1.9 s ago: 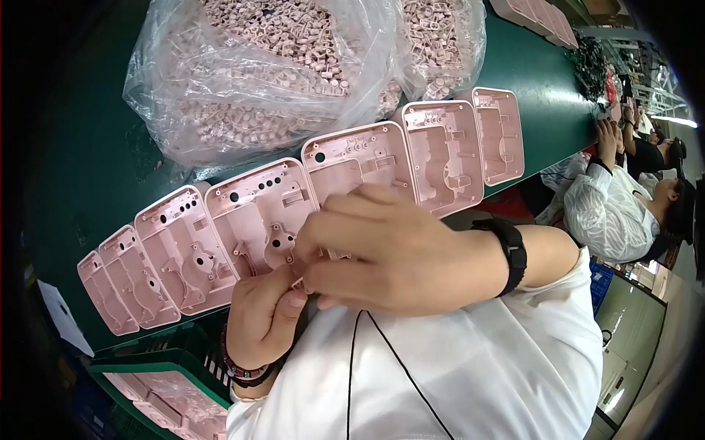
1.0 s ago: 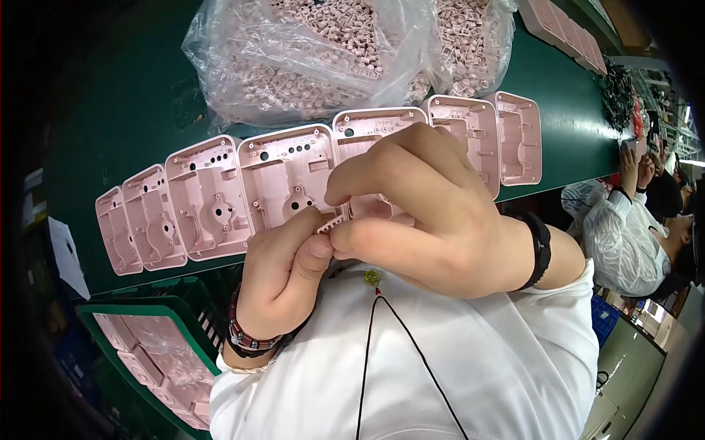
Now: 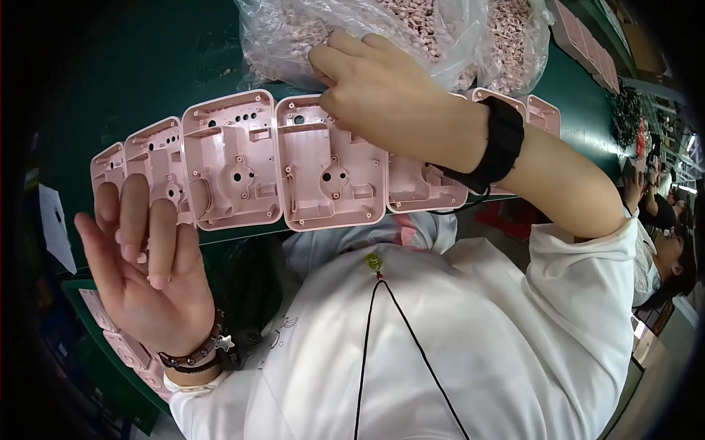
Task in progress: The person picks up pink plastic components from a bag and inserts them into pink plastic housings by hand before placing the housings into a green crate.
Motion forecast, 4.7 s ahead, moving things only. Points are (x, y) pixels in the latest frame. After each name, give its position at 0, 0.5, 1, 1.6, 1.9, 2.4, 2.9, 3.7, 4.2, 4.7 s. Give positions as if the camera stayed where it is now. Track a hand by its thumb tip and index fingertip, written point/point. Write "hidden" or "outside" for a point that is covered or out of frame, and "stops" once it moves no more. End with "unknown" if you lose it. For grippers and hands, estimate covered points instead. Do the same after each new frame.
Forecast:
pink three-button strip: hidden hidden (157, 211) hidden hidden hidden (224, 133) hidden hidden hidden
pink three-button strip: (143, 258) (134, 245) (131, 254) (127, 266) (114, 271) (121, 255) (135, 220) (163, 227) (180, 242) hidden
left hand: (81, 224)/(114, 239) (102, 219)/(97, 211) (73, 261)/(141, 190) (68, 245)/(88, 223) (66, 265)/(74, 244) (78, 260)/(86, 227) (98, 218)/(106, 189) (122, 192)/(138, 155) (127, 178)/(165, 143) (272, 263)/(280, 257)
right hand: (348, 113)/(348, 106) (356, 120)/(355, 115) (288, 134)/(272, 127) (217, 130)/(203, 117) (249, 117)/(250, 110) (249, 123)/(247, 116) (221, 95)/(208, 90) (154, 189)/(131, 174) (193, 190)/(178, 182) (173, 158)/(166, 154)

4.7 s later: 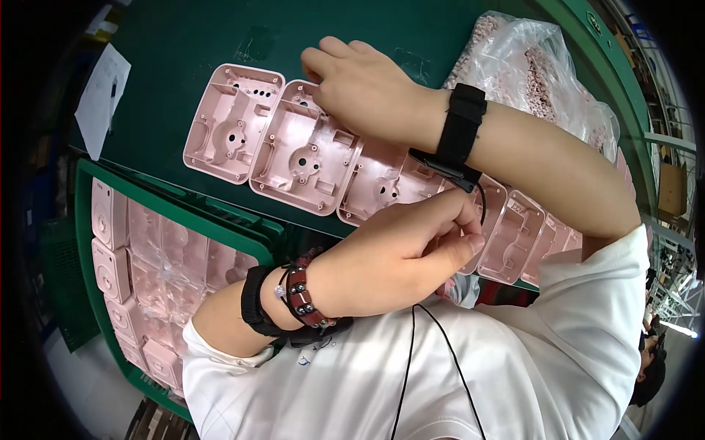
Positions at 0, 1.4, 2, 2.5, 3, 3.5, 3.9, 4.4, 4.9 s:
pink three-button strip: hidden hidden hidden (419, 188) (387, 167) (289, 36) (280, 55) (272, 73) (267, 87)
left hand: (477, 245)/(470, 244) (466, 243)/(476, 228) (467, 216)/(477, 205) (395, 113)/(442, 139) (324, 98)/(387, 102) (354, 142)/(401, 171) (437, 215)/(451, 229) (458, 217)/(463, 227) (494, 248)/(482, 244)
right hand: (333, 107)/(330, 98) (355, 107)/(345, 105) (371, 103)/(357, 97) (452, 197)/(450, 173) (415, 181)/(408, 163) (298, 21)/(315, 12) (265, 81)/(257, 77) (285, 83)/(276, 77) (364, 116)/(358, 107)

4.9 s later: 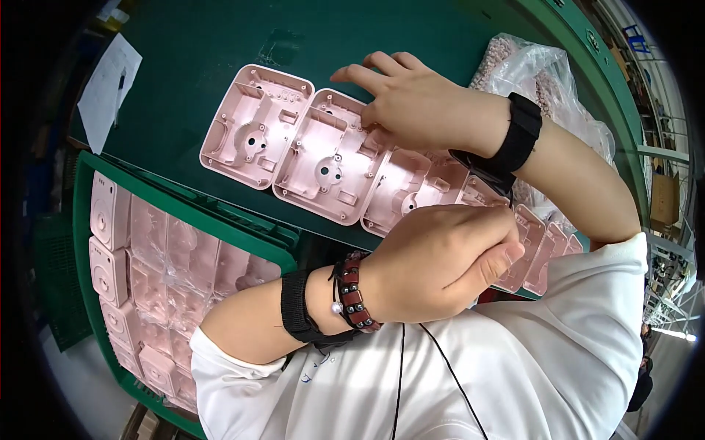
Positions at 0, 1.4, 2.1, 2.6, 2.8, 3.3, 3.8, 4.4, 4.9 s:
left hand: (516, 254)/(503, 252) (559, 237)/(554, 237) (598, 188)/(590, 188) (584, 177)/(579, 179) (556, 146)/(563, 150) (580, 209)/(587, 229) (580, 227)/(581, 225) (595, 243)/(594, 239) (604, 215)/(585, 211)
right hand: (383, 129)/(375, 119) (569, 144)/(574, 128) (594, 134)/(591, 134) (581, 120)/(579, 120) (583, 163)/(584, 156) (575, 266)/(579, 246) (578, 267)/(576, 242) (598, 279)/(613, 264) (629, 243)/(633, 235)

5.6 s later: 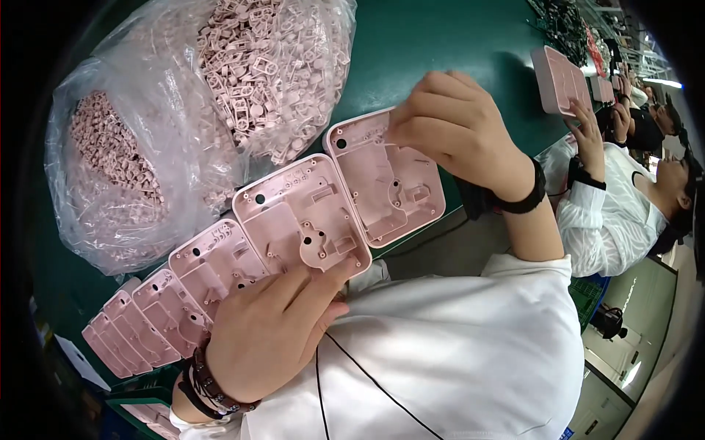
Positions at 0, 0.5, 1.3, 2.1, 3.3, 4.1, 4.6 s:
pink single-button piece: (390, 136) hidden hidden hidden hidden hidden (349, 157)
left hand: (341, 311)/(349, 267) (340, 273)/(353, 228) (340, 289)/(341, 235) (346, 260)/(357, 215) (340, 263)/(358, 211) (337, 260)/(352, 208) (343, 230)/(332, 189)
right hand: (406, 144)/(407, 131) (371, 149)/(365, 141) (390, 145)/(366, 133) (364, 145)/(352, 143) (368, 137)/(350, 131) (356, 149)/(353, 141) (371, 154)/(359, 142)

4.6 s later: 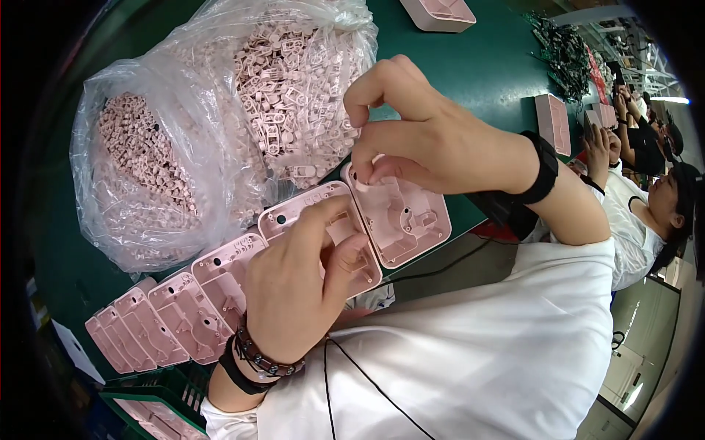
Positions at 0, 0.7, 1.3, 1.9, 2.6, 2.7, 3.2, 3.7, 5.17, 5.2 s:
pink single-button piece: (365, 181) (391, 250) (370, 219) (353, 191) (353, 191) (353, 191) hidden hidden hidden hidden
pink single-button piece: hidden hidden hidden hidden (304, 354) (303, 350) (297, 333) (289, 229) hidden hidden
left hand: (357, 245)/(349, 208) (399, 271)/(391, 249) (357, 273)/(361, 246) (371, 308)/(353, 249) (264, 353)/(296, 329) (292, 362)/(308, 341) (286, 331)/(304, 326) (303, 310)/(290, 271) (164, 367)/(179, 304) (173, 364)/(185, 309)
right hand: (383, 179)/(374, 168) (414, 256)/(409, 245) (375, 175)/(368, 171) (401, 205)/(382, 196) (306, 378)/(300, 355) (320, 368)/(309, 351) (323, 340)/(302, 333) (314, 242)/(302, 233) (199, 350)/(189, 342) (188, 353)/(179, 343)

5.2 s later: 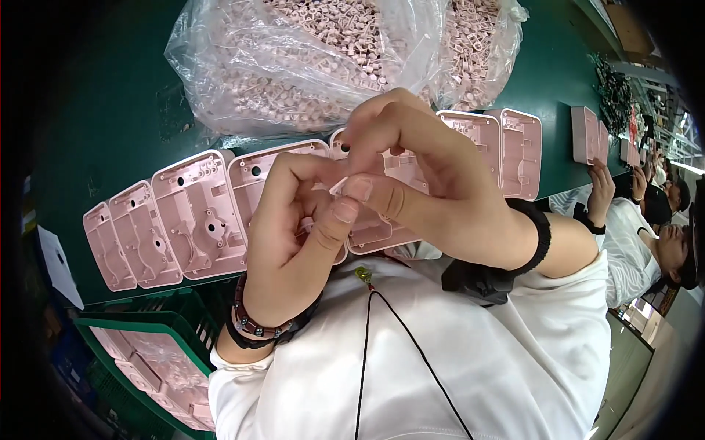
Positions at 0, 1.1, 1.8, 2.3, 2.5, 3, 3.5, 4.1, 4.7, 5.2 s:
pink plastic housing: (519, 153) (519, 153) (519, 153) (519, 153) (519, 153) (519, 153) (540, 147) (550, 144) (596, 139) (615, 91)
pink plastic housing: (471, 145) (471, 145) (471, 145) (471, 145) (471, 145) (471, 145) (469, 143) (466, 140) (533, 129) (586, 81)
pink plastic housing: (381, 198) (381, 198) (381, 198) (381, 198) (381, 198) (381, 198) (381, 198) (402, 161) (494, 141) (559, 75)
pink plastic housing: (268, 192) (268, 192) (268, 192) (268, 192) (268, 192) (268, 192) (268, 192) (281, 181) (382, 153) (503, 63)
pink single-button piece: hidden hidden (266, 204) (217, 232) (226, 239) (225, 217) (225, 193) hidden hidden hidden
left hand: (334, 200)/(338, 149) (337, 215)/(341, 194) (198, 161)/(265, 142) (186, 230)/(235, 189) (226, 243)/(221, 201) (265, 234)/(230, 206) (245, 275)/(222, 260) (263, 242)/(251, 227) (372, 225)/(351, 205) (526, 105)/(518, 94)
right hand: (353, 195)/(353, 172) (355, 145)/(344, 134) (299, 223)/(278, 222) (246, 221)/(227, 221) (252, 229)/(230, 225) (268, 178)/(271, 171) (392, 227)/(345, 194) (536, 158)/(546, 134) (570, 152)/(576, 138) (598, 82)/(601, 91)

